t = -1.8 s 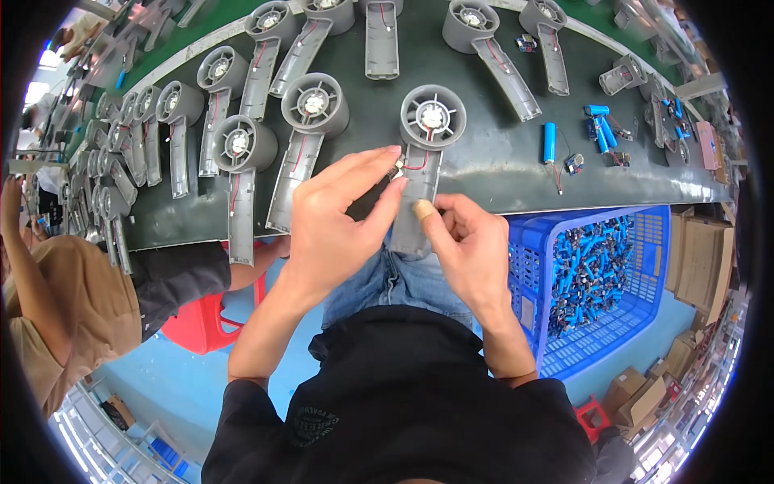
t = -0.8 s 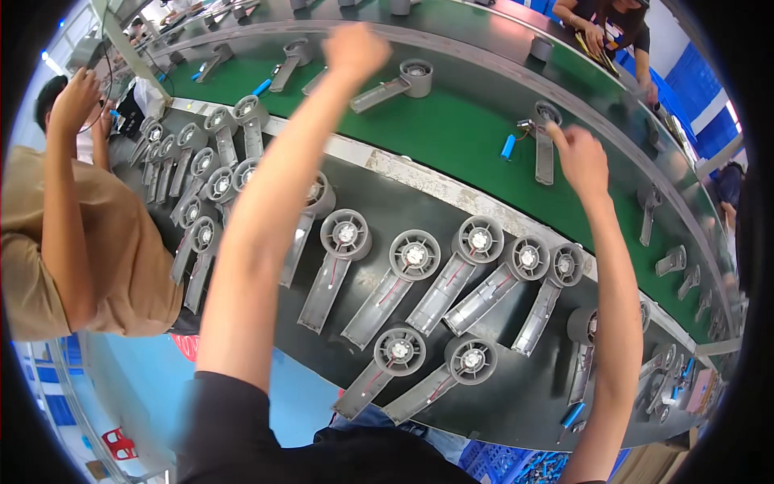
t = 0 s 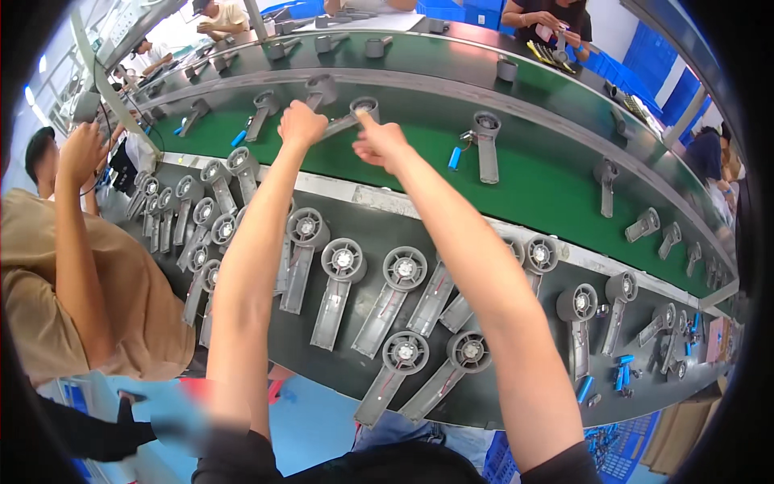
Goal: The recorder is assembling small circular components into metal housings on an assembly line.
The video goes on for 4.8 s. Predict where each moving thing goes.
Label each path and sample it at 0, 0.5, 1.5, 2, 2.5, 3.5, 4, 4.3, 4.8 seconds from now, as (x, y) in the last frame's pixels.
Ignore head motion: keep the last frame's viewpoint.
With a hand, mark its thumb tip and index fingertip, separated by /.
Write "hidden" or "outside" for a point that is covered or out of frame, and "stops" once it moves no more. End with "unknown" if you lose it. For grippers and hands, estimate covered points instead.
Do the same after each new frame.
grey fan housing: (353, 116) (548, 172) (528, 387) (526, 398) stops
grey fan housing: (318, 93) (354, 113) hidden hidden hidden hidden hidden hidden hidden
blue battery with circuit board: hidden hidden hidden (627, 377) (641, 389) (498, 406) stops
left hand: (318, 116)/(302, 108) (328, 129)/(319, 113) (511, 412)/(506, 373) (489, 409)/(492, 372) (501, 402)/(507, 391) (492, 412)/(506, 405) (493, 395)/(500, 385) (488, 401)/(505, 386) (487, 404)/(507, 389)
right hand: (355, 109)/(357, 136) (536, 161)/(537, 199) (622, 356)/(623, 352) (626, 372)/(630, 366) (666, 371)/(653, 377) (516, 406)/(518, 399) (504, 395)/(511, 391) stops

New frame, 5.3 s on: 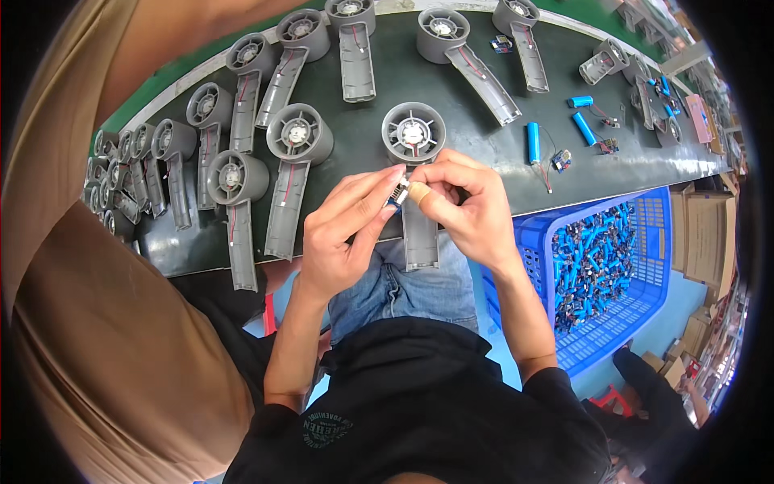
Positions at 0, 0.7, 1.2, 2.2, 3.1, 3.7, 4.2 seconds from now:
grey fan housing: (416, 167) (416, 167) (416, 167) outside outside stops
grey fan housing: hidden hidden hidden outside outside (442, 124) (432, 150)
blue battery with circuit board: (395, 200) (391, 199) (383, 219) hidden outside stops
left hand: (389, 210)/(401, 173) (383, 203)/(392, 169) (377, 203)/(391, 172) outside outside (441, 134)/(400, 70) (426, 144)/(393, 94)
right hand: (413, 190)/(412, 184) (407, 183)/(413, 177) (407, 184)/(412, 178) outside/(533, 6) outside (433, 194)/(465, 160) (611, 121)/(613, 107)

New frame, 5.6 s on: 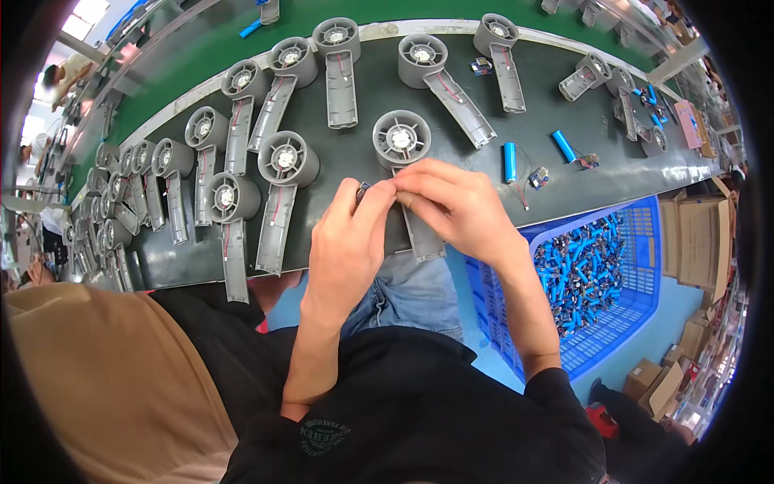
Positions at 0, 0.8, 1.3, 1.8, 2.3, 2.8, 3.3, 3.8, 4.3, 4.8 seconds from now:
grey fan housing: (408, 169) (408, 169) (408, 169) (408, 169) (408, 169) (408, 169) (408, 169) outside outside outside
blue battery with circuit board: (363, 191) (373, 214) (379, 228) (382, 227) (381, 228) (376, 234) (371, 223) outside outside outside
left hand: (385, 198)/(387, 190) (371, 199)/(381, 181) (379, 209)/(383, 175) (380, 214)/(388, 180) (380, 214)/(388, 180) (377, 218)/(389, 186) (373, 200)/(382, 170) outside outside outside
right hand: (408, 196)/(400, 183) (403, 199)/(400, 185) (402, 197)/(402, 186) (402, 194)/(406, 185) (403, 196)/(408, 188) (402, 197)/(405, 191) (411, 217)/(424, 205) outside/(371, 3) outside outside

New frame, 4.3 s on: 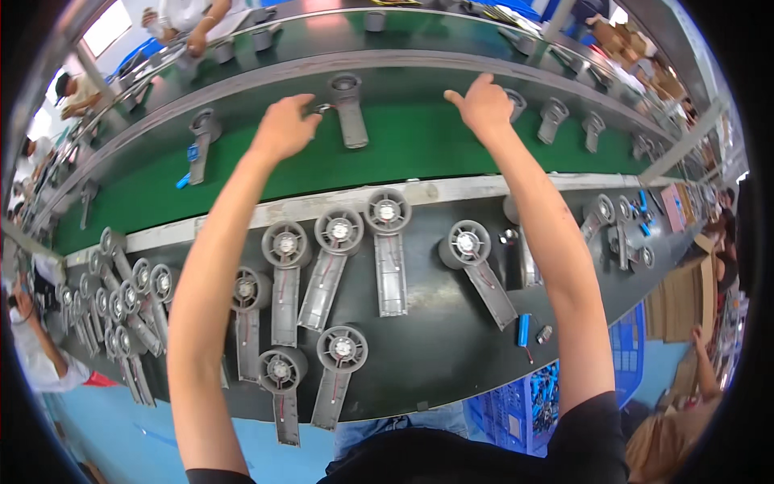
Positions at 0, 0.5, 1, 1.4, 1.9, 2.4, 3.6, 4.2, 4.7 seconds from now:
grey fan housing: (514, 105) (500, 107) (448, 342) (440, 354) (437, 345) stops
blue battery with circuit board: (322, 109) (310, 138) (286, 205) stops
blue battery with circuit board: (567, 300) (567, 300) (567, 300) (556, 283) (428, 395) (418, 396) (388, 371) (389, 381) (410, 367)
left hand: (315, 117)/(309, 95) (352, 125)/(344, 117) (443, 335)/(421, 284) (438, 348)/(425, 303) (453, 400)/(462, 364) (409, 378)/(424, 361) (410, 362)/(413, 340) (409, 367)/(422, 345) (411, 367)/(422, 346)
right hand: (444, 93)/(484, 84) (485, 121)/(504, 123) (474, 363)/(485, 333) (580, 301)/(581, 293) (466, 387)/(463, 373) (440, 362)/(441, 351) (429, 361)/(430, 352) (432, 356)/(433, 350) (431, 353)/(435, 349)

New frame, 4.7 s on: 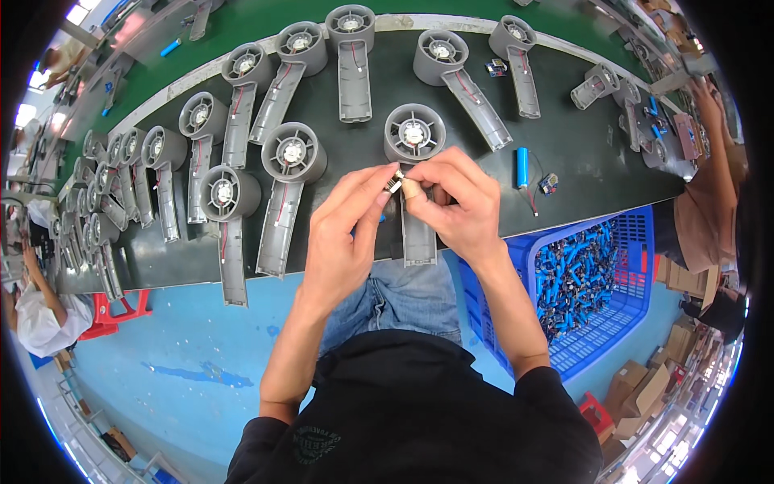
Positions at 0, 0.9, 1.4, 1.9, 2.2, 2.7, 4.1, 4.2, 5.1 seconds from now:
grey fan housing: (416, 169) (416, 169) (416, 169) (416, 169) (429, 168) (418, 80) hidden hidden hidden
grey fan housing: hidden hidden hidden hidden outside outside outside (357, 17) (418, 198)
blue battery with circuit board: (385, 206) (382, 212) (381, 217) (375, 210) (398, 169) (338, 71) hidden hidden hidden
left hand: (382, 195)/(395, 167) (380, 205)/(399, 175) (376, 205)/(395, 171) (371, 192)/(384, 163) (393, 176)/(411, 149) (352, 86)/(372, 67) outside (346, 15)/outside (402, 178)/(398, 124)
right hand: (409, 183)/(412, 174) (412, 185)/(414, 184) (411, 185)/(413, 184) (409, 199)/(419, 183) (440, 194)/(447, 199) (425, 128)/(432, 142) (567, 170)/(569, 169) (558, 168)/(561, 164) (539, 268)/(560, 280)

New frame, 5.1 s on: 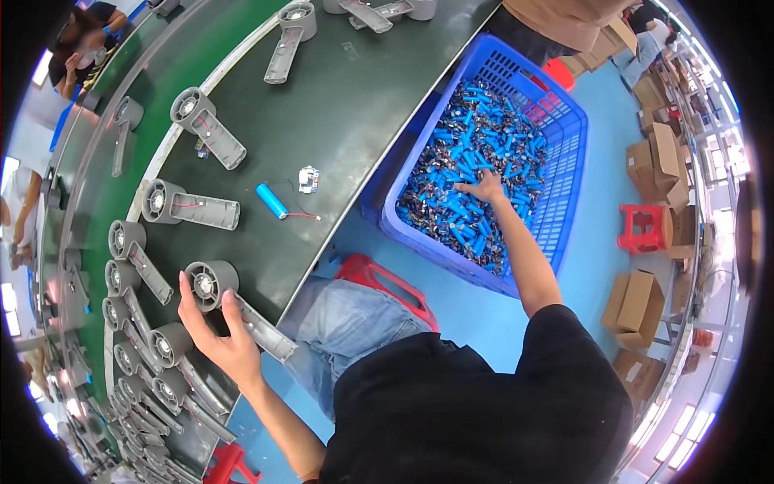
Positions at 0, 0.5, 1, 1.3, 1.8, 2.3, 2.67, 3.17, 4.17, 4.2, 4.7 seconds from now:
grey fan housing: (233, 305) (231, 306) (239, 297) (237, 297) (219, 318) stops
bunch of blue batteries with boards: (478, 184) (516, 159) (324, 104) (298, 107) (177, 250) stops
blue battery with circuit board: hidden hidden hidden hidden (198, 193) (191, 352) (202, 374) (242, 334) (257, 348) stops
left hand: (224, 296)/(185, 274) (226, 294)/(185, 272) (242, 288)/(196, 265) (242, 288)/(194, 266) (199, 312)/(160, 294) (214, 359)/(175, 351) (202, 365)/(184, 352) (250, 317)/(241, 311) (244, 328)/(220, 312) stops
right hand: (457, 185)/(488, 171) (522, 146)/(524, 143) (327, 69)/(329, 61) (298, 81)/(308, 56) (187, 115)/(188, 155) (174, 340)/(159, 314) (226, 290)/(214, 282) (267, 300)/(248, 295) (245, 309)/(232, 305) stops

